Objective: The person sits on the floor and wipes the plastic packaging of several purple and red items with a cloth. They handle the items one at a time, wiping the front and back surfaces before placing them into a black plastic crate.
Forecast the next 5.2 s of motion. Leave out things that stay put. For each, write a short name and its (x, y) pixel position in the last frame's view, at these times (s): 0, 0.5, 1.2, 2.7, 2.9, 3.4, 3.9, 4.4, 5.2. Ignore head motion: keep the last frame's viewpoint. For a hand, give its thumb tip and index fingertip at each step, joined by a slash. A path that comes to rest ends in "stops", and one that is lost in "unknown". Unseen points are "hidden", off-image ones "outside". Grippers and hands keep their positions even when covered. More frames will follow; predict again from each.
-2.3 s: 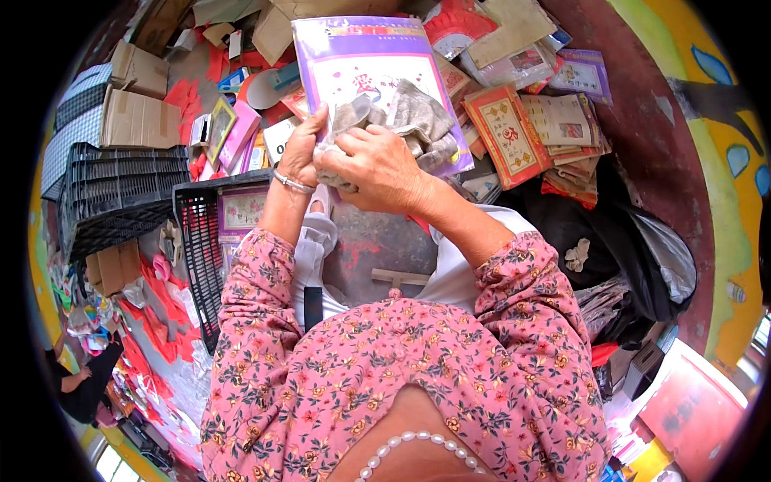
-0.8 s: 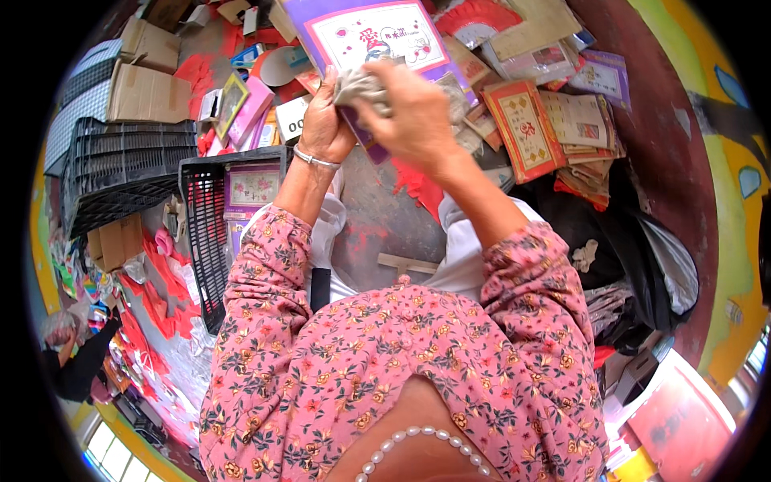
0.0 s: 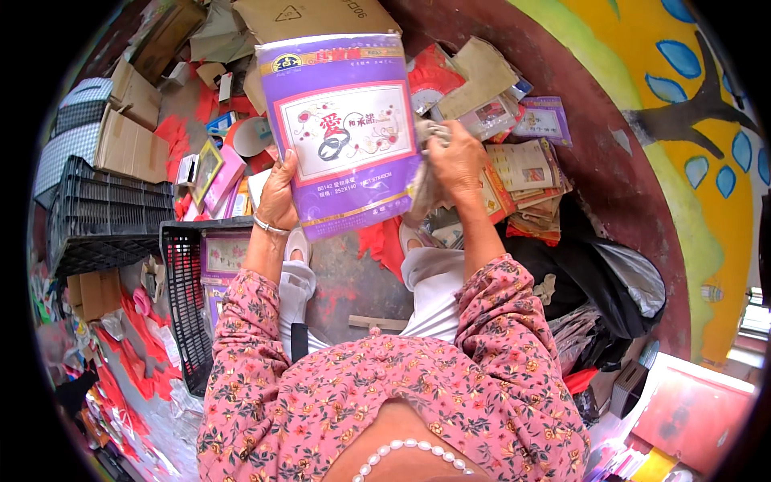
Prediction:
purple cross-stitch kit package with ring design: (345, 133) (369, 154) (341, 136) (364, 176) (364, 210) (369, 184) (352, 186) (365, 179) (321, 184)
gray-beige wiping cloth: (429, 163) (417, 171) (396, 185) (454, 124) (382, 135) (459, 132) (429, 151) (480, 127) (384, 144)
left hand: (288, 150)/(308, 138) (302, 153)/(317, 147) (309, 152)/(332, 145) (328, 189)/(332, 166) (348, 201)/(349, 175) (319, 204)/(321, 168) (303, 189)/(304, 159) (306, 174)/(319, 154) (271, 153)/(282, 148)
right hand: (432, 137)/(441, 127) (441, 128)/(418, 135) (329, 201)/(326, 180) (457, 109)/(465, 91) (348, 136)/(347, 109) (471, 123)/(473, 114) (429, 141)/(433, 126) (515, 109)/(513, 97) (386, 133)/(404, 115)

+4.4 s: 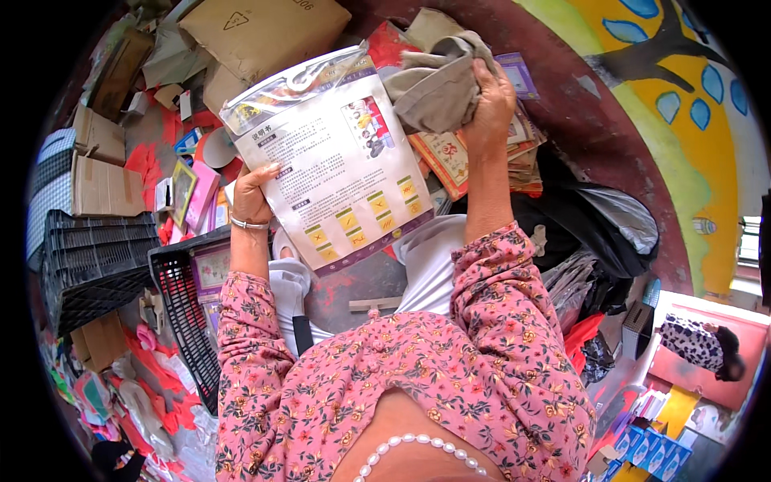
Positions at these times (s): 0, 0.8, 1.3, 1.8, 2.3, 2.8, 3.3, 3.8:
purple cross-stitch kit package with ring design: (333, 161) (291, 177) (301, 160) (284, 131) (267, 133) (286, 126) (302, 147) (325, 79)
gray-beige wiping cloth: (438, 87) (345, 124) (363, 109) (312, 188) (387, 146) (331, 167) (396, 127) (347, 114)
left hand: (272, 170)/(282, 147) (235, 157)/(246, 150) (262, 165)/(272, 158) (264, 152)/(266, 140) (218, 154)/(232, 137) (245, 146)/(269, 138) (232, 159)/(250, 144) (262, 150)/(262, 128)
right hand: (471, 63)/(467, 51) (345, 112)/(361, 91) (375, 99)/(385, 92) (309, 204)/(298, 168) (393, 131)/(397, 112) (316, 172)/(303, 147) (406, 85)/(384, 95) (334, 132)/(343, 108)

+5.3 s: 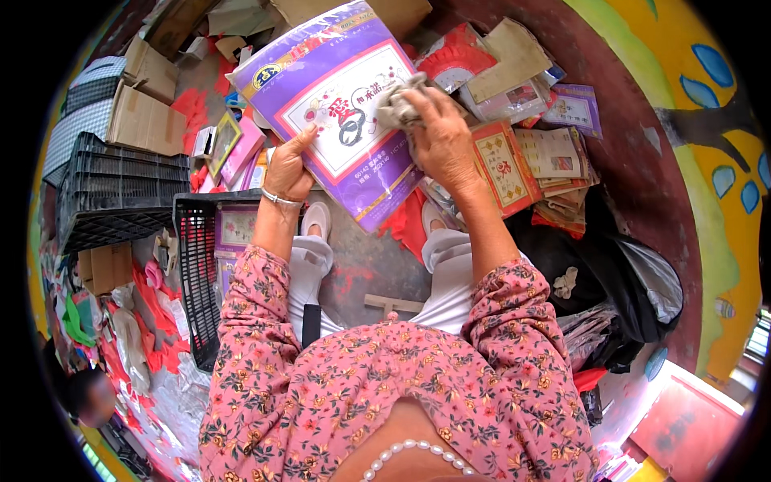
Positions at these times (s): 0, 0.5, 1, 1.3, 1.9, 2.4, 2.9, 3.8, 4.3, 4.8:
purple cross-stitch kit package with ring design: (342, 111) (374, 126) (382, 133) (373, 124) (342, 110) (327, 91) (353, 99) (377, 125) (388, 141) (402, 118)
gray-beige wiping cloth: (405, 106) (527, 113) (397, 123) (522, 130) (390, 163) (410, 183) (473, 144) (503, 122) hidden hidden
left hand: (309, 125)/(322, 113) (324, 129)/(333, 123) (340, 131)/(356, 127) (309, 117)/(325, 109) (291, 111)/(303, 102) (273, 111)/(281, 98) (303, 113)/(311, 102) (305, 117)/(324, 108) (322, 116)/(339, 113) (326, 121)/(337, 122)
right hand: (416, 125)/(411, 93) (546, 95)/(554, 83) (389, 125)/(387, 99) (552, 104)/(556, 102) (390, 137)/(394, 120) (420, 163)/(418, 141) (488, 107)/(488, 98) (509, 104)/(497, 98) (449, 122)/(440, 107) (459, 107)/(459, 91)

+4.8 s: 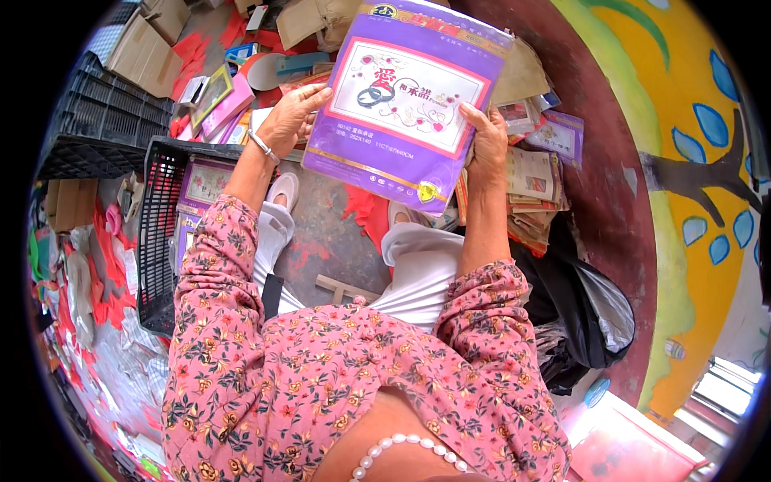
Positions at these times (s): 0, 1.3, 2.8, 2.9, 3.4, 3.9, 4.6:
purple cross-stitch kit package with ring design: (405, 104) (408, 94) (291, 80) (292, 77) (304, 23) (156, 291) (206, 293)
gray-beige wiping cloth: hidden hidden (434, 111) (429, 108) (401, 163) (420, 145) (422, 142)
left hand: (330, 88)/(339, 93) (343, 94)/(346, 88) (335, 111)/(343, 126) (336, 114)/(344, 129) (225, 58)/(265, 61) (137, 334)/(151, 332) (214, 317)/(199, 310)
right hand: (463, 107)/(466, 92) (466, 100)/(469, 85) (474, 76)/(464, 73) (470, 74)/(461, 71) (423, 92)/(409, 93) (449, 90)/(434, 87) (440, 90)/(425, 93)

